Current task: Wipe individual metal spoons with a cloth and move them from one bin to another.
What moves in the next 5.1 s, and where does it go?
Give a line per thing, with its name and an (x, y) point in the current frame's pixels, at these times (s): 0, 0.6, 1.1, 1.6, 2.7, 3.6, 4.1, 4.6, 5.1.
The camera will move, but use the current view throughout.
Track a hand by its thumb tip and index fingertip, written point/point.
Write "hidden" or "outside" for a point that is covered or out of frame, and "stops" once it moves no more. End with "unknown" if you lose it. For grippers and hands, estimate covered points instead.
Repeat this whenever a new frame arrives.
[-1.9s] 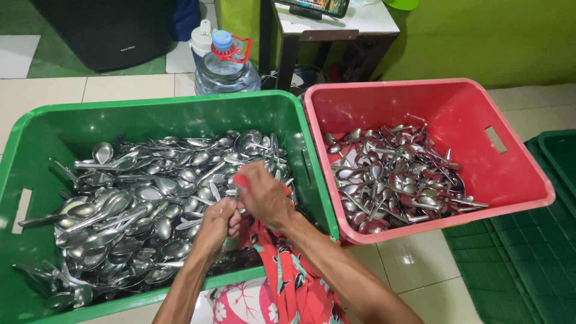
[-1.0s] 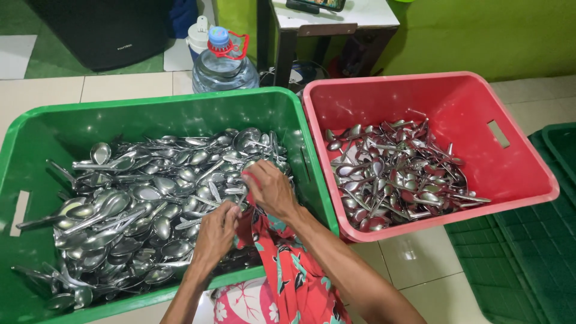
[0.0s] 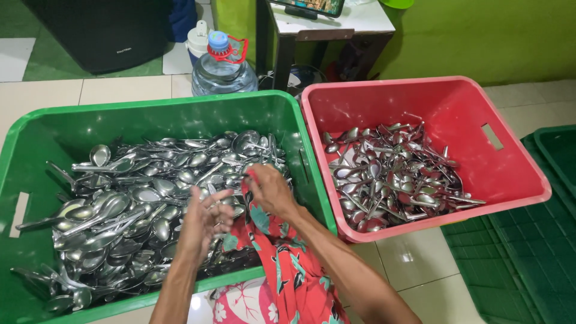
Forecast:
red floral cloth: (281, 252) (283, 262) (287, 269) (281, 245) (274, 243) (282, 224) (281, 237) (276, 242) (278, 251)
metal spoon: (230, 207) (211, 197) (228, 195) (207, 181) (209, 117) (252, 167) (236, 151) (235, 168) (243, 187)
left hand: (201, 192)/(230, 194) (198, 189)/(210, 189) (228, 211)/(234, 199) (201, 201)/(205, 192) (209, 148)/(219, 161) (246, 188)/(254, 205) (232, 175)/(241, 189) (231, 184)/(236, 193) (245, 196)/(249, 203)
right hand: (252, 182)/(247, 177) (235, 204)/(234, 191) (241, 191)/(236, 186) (276, 157)/(273, 157) (280, 206)/(272, 213) (301, 147)/(286, 140) (284, 190)/(269, 178) (262, 163)/(255, 171) (248, 172)/(252, 171)

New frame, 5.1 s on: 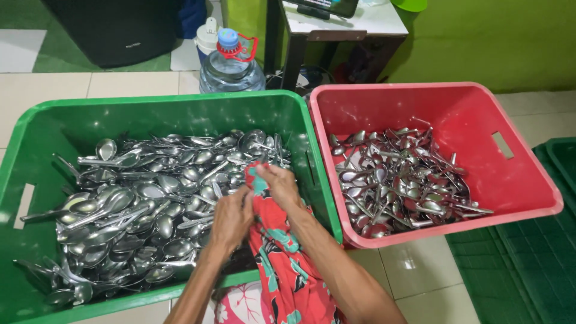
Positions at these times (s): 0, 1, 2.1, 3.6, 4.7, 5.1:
red floral cloth: (281, 250) (289, 261) (289, 260) (291, 267) (288, 261) (286, 263)
metal spoon: (249, 184) (228, 184) (247, 160) (228, 193) hidden hidden
metal spoon: hidden hidden hidden hidden (270, 160) (209, 146)
left hand: (252, 194)/(255, 201) (219, 184)/(212, 195) (250, 170)/(259, 169) (211, 203)/(216, 195) (274, 177)/(271, 177) (221, 161)/(221, 160)
right hand: (255, 170)/(258, 169) (228, 210)/(238, 202) (251, 183)/(254, 180) (257, 190)/(258, 185) (244, 218)/(240, 214) (238, 214)/(237, 209)

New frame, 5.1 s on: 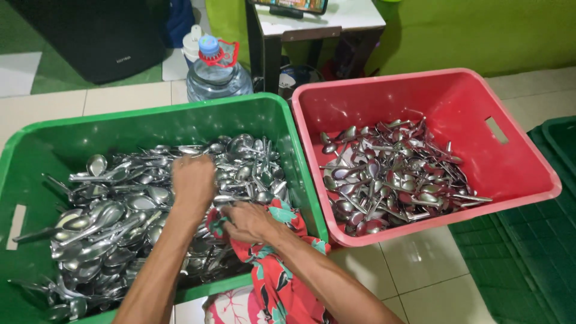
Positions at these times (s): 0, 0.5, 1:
red floral cloth: (277, 268) (276, 225) (267, 235)
metal spoon: (191, 155) (182, 165) (216, 173)
left hand: (204, 169)/(205, 168) (180, 192)/(182, 189) (209, 190)/(213, 193)
right hand: (226, 222)/(225, 217) (262, 117)/(264, 119) (239, 164)/(244, 153)

